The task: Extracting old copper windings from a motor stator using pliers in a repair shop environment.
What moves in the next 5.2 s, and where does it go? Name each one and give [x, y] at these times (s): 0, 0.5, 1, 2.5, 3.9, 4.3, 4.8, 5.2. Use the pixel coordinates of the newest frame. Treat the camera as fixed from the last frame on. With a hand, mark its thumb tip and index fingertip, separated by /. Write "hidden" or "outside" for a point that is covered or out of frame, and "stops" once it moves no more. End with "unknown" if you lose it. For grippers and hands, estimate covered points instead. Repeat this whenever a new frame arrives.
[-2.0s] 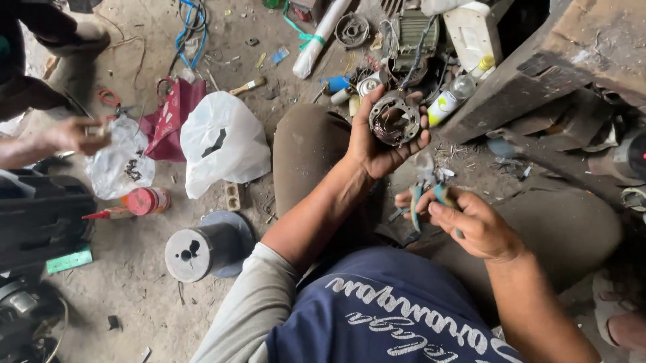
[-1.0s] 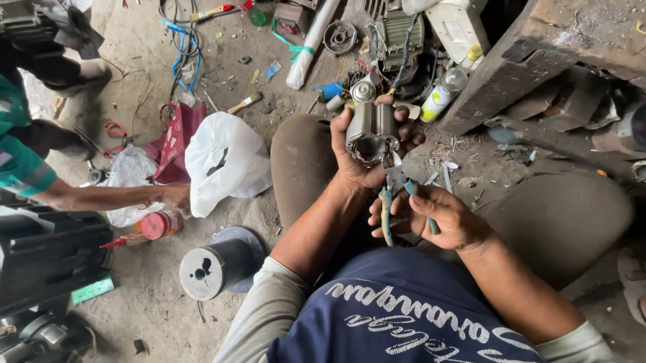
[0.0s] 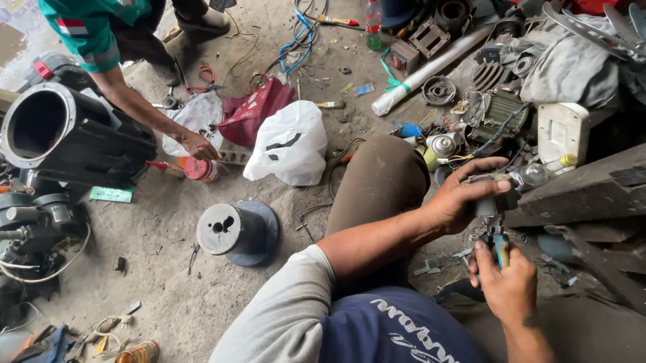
small motor stator with copper windings: [494, 197] [483, 188] [487, 197] stops
teal-handled cutting pliers: [496, 242] [484, 229] [489, 242] [485, 246] [487, 245] [484, 243] [484, 246] [495, 247]
left hand: [498, 189]/[506, 163] [487, 170]/[489, 154] [495, 185]/[500, 172] [494, 189]/[494, 172] [495, 188]/[496, 176] [494, 188]/[493, 175] [494, 190]/[494, 179] [488, 176]/[500, 169]
right hand: [478, 246]/[479, 261] [471, 232]/[482, 246] [474, 241]/[476, 256] [470, 244]/[471, 249] [472, 247]/[473, 251] [471, 247]/[471, 248] [470, 250]/[472, 252] [486, 243]/[477, 260]

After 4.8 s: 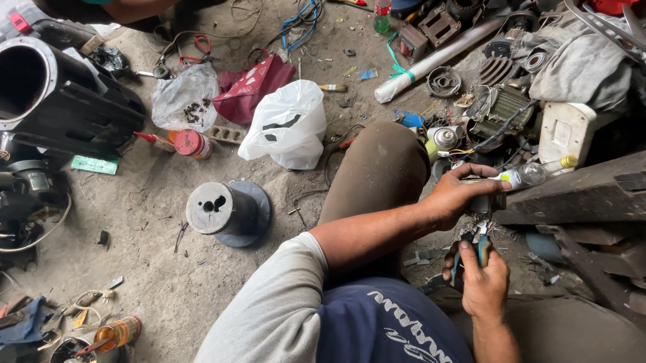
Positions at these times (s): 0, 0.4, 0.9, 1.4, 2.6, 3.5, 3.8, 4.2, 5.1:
small motor stator with copper windings: [487, 197] [489, 197] [513, 225] [478, 232] [486, 235] [478, 203] [482, 201] [481, 200] [477, 209]
teal-handled cutting pliers: [476, 243] [490, 245] [534, 281] [497, 276] [506, 258] [465, 285] [476, 276] [465, 273] [460, 268]
left hand: [497, 189]/[496, 177] [494, 174]/[505, 167] [475, 235]/[557, 200] [462, 238]/[503, 223] [467, 250]/[514, 225] [484, 230]/[502, 181] [471, 228]/[500, 179] [472, 226]/[497, 178] [466, 230]/[491, 183]
right hand: [463, 245]/[463, 248] [481, 241]/[470, 256] [534, 294]/[514, 294] [485, 289]/[482, 295] [514, 267]/[529, 280] [464, 295]/[469, 294] [475, 294]/[479, 295] [461, 287]/[454, 282] [457, 285]/[461, 278]

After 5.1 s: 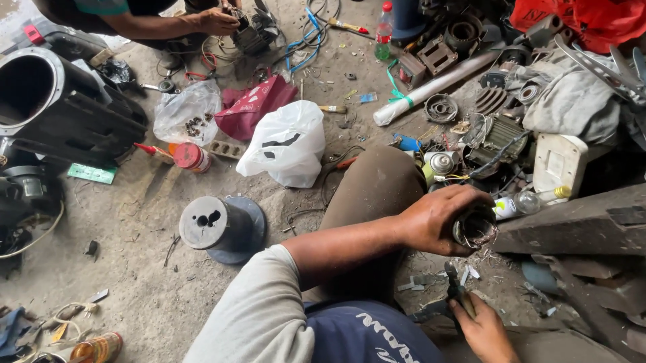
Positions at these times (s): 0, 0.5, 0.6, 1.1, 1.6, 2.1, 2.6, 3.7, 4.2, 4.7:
small motor stator with copper windings: [474, 227] [481, 231] [481, 231] [490, 294] [483, 304] [505, 303] [485, 311] [468, 304] [458, 309] [439, 287]
teal-handled cutting pliers: [457, 289] [460, 289] [470, 290] [503, 267] [519, 285] [533, 285] [520, 298] [498, 287] [473, 281] [495, 278]
left hand: [464, 248]/[489, 201] [470, 249]/[495, 204] [467, 248]/[496, 204] [467, 300]/[500, 274] [367, 73]/[351, 55] [326, 185]/[323, 195] [385, 208]/[377, 163] [447, 328]/[486, 295] [441, 329]/[479, 286] [432, 319]/[459, 276]
right hand: [454, 306]/[458, 300] [456, 306]/[462, 300] [465, 300]/[464, 297] [488, 297]/[487, 280] [506, 307]/[505, 303] [512, 320]/[513, 283] [509, 307]/[506, 314] [476, 306]/[483, 309] [453, 301]/[460, 301] [469, 301]/[465, 291]

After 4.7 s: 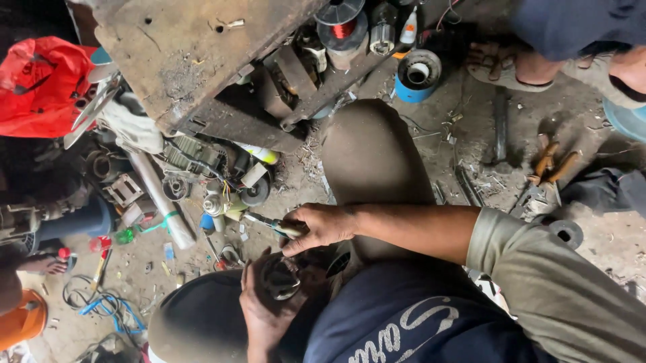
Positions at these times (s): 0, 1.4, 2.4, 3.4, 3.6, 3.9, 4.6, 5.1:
small motor stator with copper windings: [280, 278] [240, 279] [235, 273] [212, 271] [197, 284] [190, 294] [211, 293] [201, 301]
teal-handled cutting pliers: [275, 225] [285, 198] [293, 193] [286, 192] [266, 233] [245, 304] [270, 247] [273, 253]
left hand: [310, 284]/[272, 257] [252, 298]/[242, 259] [240, 286]/[234, 251] [236, 282]/[210, 257] [226, 291]/[171, 273] [218, 287]/[167, 277] [218, 304]/[193, 288] [200, 286]/[180, 272]
right hand: [289, 257]/[287, 250] [294, 205]/[283, 205] [299, 201]/[296, 199] [298, 197]/[295, 195] [286, 234]/[269, 244] [257, 299]/[256, 314] [282, 254]/[281, 241] [282, 266]/[291, 263]

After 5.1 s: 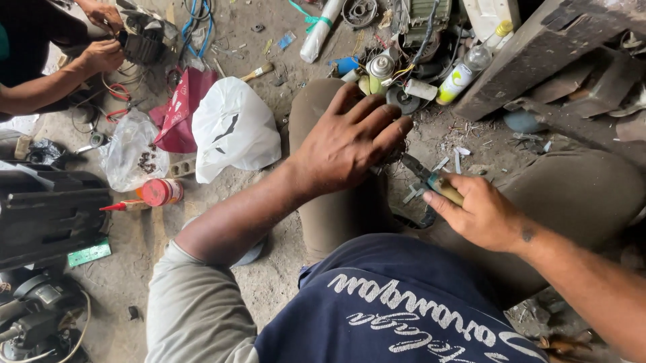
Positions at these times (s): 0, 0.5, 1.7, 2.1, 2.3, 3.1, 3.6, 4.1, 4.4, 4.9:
small motor stator with copper windings: [385, 153] [388, 171] [400, 154] [412, 164] [412, 164] [420, 154] [423, 166] [429, 168] [430, 171] [409, 157]
teal-handled cutting pliers: [433, 182] [438, 211] [470, 202] [456, 195] [446, 190] [462, 174] [449, 229] [460, 215] [471, 204] [442, 222]
left hand: [397, 142]/[406, 115] [390, 210]/[407, 154] [394, 183]/[420, 128] [410, 163]/[435, 130] [437, 150]/[440, 143] [403, 177]/[435, 120] [417, 209]/[453, 152] [426, 210]/[461, 152] [435, 203]/[456, 139] [430, 186]/[418, 121]
right hand: [431, 199]/[433, 203] [435, 223]/[439, 218] [466, 225]/[455, 204] [456, 213]/[457, 199] [439, 210]/[448, 195] [480, 183]/[484, 163] [447, 252]/[434, 260] [456, 235]/[441, 245] [478, 214]/[450, 228] [450, 248]/[403, 206]

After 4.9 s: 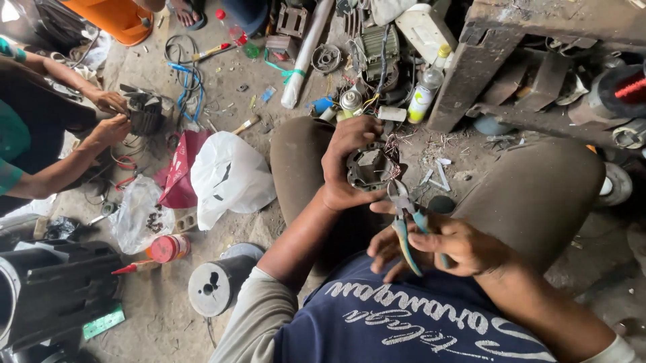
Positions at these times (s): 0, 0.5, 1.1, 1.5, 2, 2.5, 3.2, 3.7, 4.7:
small motor stator with copper windings: [370, 168] [367, 166] [381, 164] [388, 157] [371, 163] [408, 168] [409, 169] [407, 160] [398, 158]
teal-handled cutting pliers: [409, 220] [413, 224] [422, 203] [434, 193] [402, 214] [414, 225] [446, 205] [442, 188] [430, 184]
left hand: [394, 190]/[371, 138] [389, 181]/[367, 140] [401, 182]/[388, 133] [397, 189]/[387, 134] [391, 193]/[376, 133] [413, 195]/[410, 139] [407, 194]/[411, 136] [416, 179]/[409, 127] [413, 182]/[400, 140]
right hand: [418, 241]/[375, 212] [438, 241]/[422, 262] [414, 221]/[423, 240] [440, 201]/[441, 195] [412, 235]/[396, 241] [429, 239]/[407, 251] [441, 220]/[452, 237] [438, 196]/[452, 198] [432, 188]/[443, 192]

